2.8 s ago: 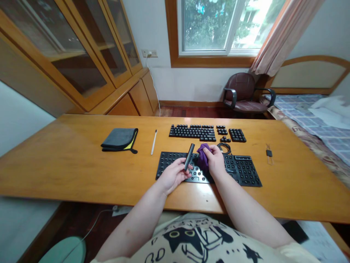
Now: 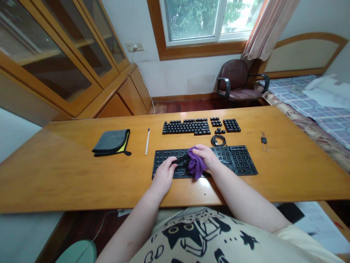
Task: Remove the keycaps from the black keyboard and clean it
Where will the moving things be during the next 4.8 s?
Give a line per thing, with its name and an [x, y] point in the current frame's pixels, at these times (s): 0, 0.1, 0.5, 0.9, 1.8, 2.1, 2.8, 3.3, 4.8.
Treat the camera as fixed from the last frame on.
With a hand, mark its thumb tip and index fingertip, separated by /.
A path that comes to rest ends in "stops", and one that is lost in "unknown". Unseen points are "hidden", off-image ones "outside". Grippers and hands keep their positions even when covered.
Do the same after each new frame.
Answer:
purple cleaning cloth: [196, 163] [196, 164] [193, 163] [195, 161] [190, 161] [192, 164] [199, 155] [200, 171] hidden
black spacebar keycap: [182, 159] [181, 159] [173, 158] [179, 163] [182, 176] [187, 179] [164, 172] [178, 171] [183, 173]
left hand: [176, 165]/[177, 161] [174, 165]/[176, 161] [169, 159]/[167, 156] [182, 166]/[182, 159] [188, 170]/[186, 164] [191, 172]/[189, 167] [166, 174]/[161, 170] [178, 173]/[174, 169] [175, 173]/[177, 170]
right hand: [192, 151]/[192, 152] [192, 150]/[191, 151] [190, 149]/[189, 150] [195, 153]/[194, 152] [190, 163]/[191, 160] [189, 154]/[190, 153] [200, 142]/[200, 142] [195, 175]/[188, 165] [195, 173]/[190, 171]

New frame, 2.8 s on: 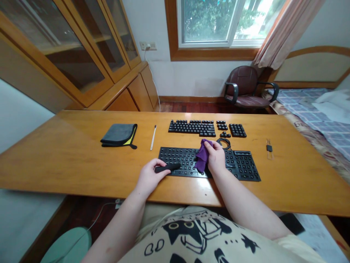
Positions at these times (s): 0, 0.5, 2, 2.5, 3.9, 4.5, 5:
purple cleaning cloth: [203, 156] [203, 170] hidden [224, 174] hidden [210, 153] [211, 153]
black spacebar keycap: [167, 168] [180, 169] [185, 172] [185, 173] hidden [181, 174] [181, 174]
black keyboard base: [208, 164] [208, 164] [208, 164] [208, 164] [197, 165] stops
left hand: [169, 170]/[164, 166] [181, 171]/[177, 166] [177, 171]/[180, 168] [177, 173]/[180, 171] [181, 190]/[187, 176] [199, 140]/[199, 136] [201, 137]/[200, 136]
right hand: [205, 143]/[205, 143] [198, 174]/[192, 164] [197, 173]/[193, 170] [196, 173]/[193, 174] [200, 149]/[200, 150] [208, 140]/[206, 146] [210, 139]/[207, 145]

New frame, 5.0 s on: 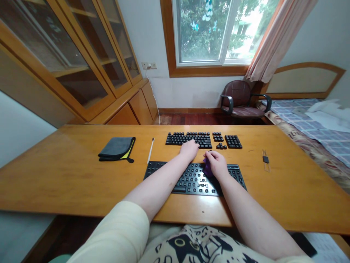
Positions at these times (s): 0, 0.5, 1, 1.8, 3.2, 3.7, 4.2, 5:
purple cleaning cloth: [208, 166] [206, 161] [199, 169] [198, 169] [193, 176] [196, 171] [196, 170] [192, 173]
small black keycap: hidden [194, 150] [189, 164] stops
left hand: [198, 149]/[198, 148] [194, 152]/[195, 150] [189, 167]/[187, 159] [192, 169]/[188, 164] [191, 167]/[190, 163] [191, 167]/[186, 159] [191, 166]/[189, 161] [191, 167]/[188, 163]
right hand: [206, 151]/[204, 157] [205, 156]/[203, 155] [198, 161]/[198, 157] [198, 161]/[196, 159] [195, 165]/[196, 167] [198, 161]/[197, 161] [197, 163]/[197, 162] [194, 166]/[196, 167]

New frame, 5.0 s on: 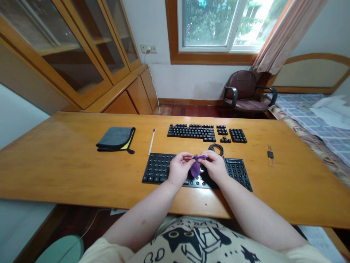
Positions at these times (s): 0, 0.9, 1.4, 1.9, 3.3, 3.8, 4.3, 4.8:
purple cleaning cloth: [196, 167] [199, 162] [201, 163] [208, 154] stops
small black keycap: [195, 158] [193, 161] [196, 160] [183, 161] [189, 182] [190, 183] [190, 182] hidden
left hand: [195, 160]/[191, 156] [193, 163]/[192, 155] [198, 163]/[191, 157] [182, 164]/[185, 158] [195, 188]/[194, 181] [195, 187]/[195, 181] [192, 183]/[194, 178] [192, 181]/[194, 179]
right hand: [198, 160]/[199, 161] [196, 162]/[196, 158] [199, 156]/[198, 153] [210, 146]/[209, 145] stops

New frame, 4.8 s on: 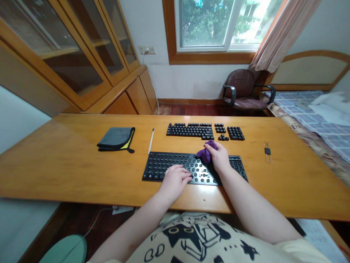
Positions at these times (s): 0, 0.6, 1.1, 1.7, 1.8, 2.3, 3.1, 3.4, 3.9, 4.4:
purple cleaning cloth: [206, 153] [206, 152] [206, 153] [206, 153] [206, 153] [217, 148] hidden hidden [214, 145] [212, 145]
black keyboard base: [195, 169] [195, 169] [195, 169] [195, 169] [196, 168] [189, 165] [186, 168] stops
coiled black cable: [211, 146] [211, 146] [211, 146] [211, 146] [211, 146] [211, 146] [205, 147] [204, 148] [205, 147] [207, 148]
left hand: [191, 178]/[193, 176] [192, 181]/[194, 178] [191, 182]/[194, 180] [189, 185]/[193, 180] [190, 184]/[194, 178] [183, 178]/[187, 170] [186, 182]/[186, 173] [187, 186]/[187, 167] [177, 187]/[188, 156] [178, 184]/[188, 156]
right hand: [206, 145]/[206, 144] [206, 145]/[206, 143] [206, 145]/[206, 143] [205, 145]/[205, 144] [205, 145]/[205, 144] [214, 143]/[214, 142] [205, 145]/[205, 144] [202, 148]/[202, 144] [210, 152]/[209, 142] [210, 149]/[207, 146]

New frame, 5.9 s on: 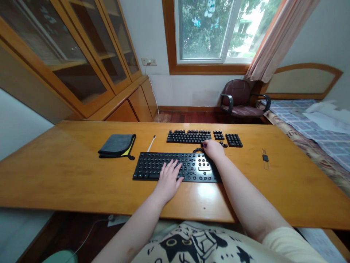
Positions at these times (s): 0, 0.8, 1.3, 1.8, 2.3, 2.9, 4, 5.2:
purple cleaning cloth: [205, 145] [200, 161] [194, 168] [194, 166] [187, 171] [190, 169] [186, 175] [183, 170]
small black keycap: [202, 145] [193, 155] [186, 166] [186, 167] [183, 167] [182, 167] [186, 172] [185, 169]
left hand: [181, 177]/[182, 164] [184, 172]/[184, 160] [183, 171]/[182, 165] [184, 172]/[183, 166] [183, 171]/[180, 167] [182, 171]/[180, 166] [184, 176]/[184, 173] [184, 172]/[184, 167]
right hand: [204, 146]/[203, 144] [196, 158]/[193, 153] [190, 170]/[187, 164] [195, 160]/[192, 157] [189, 166]/[189, 162] [192, 164]/[194, 164] [189, 173]/[185, 169] [187, 174]/[185, 164]

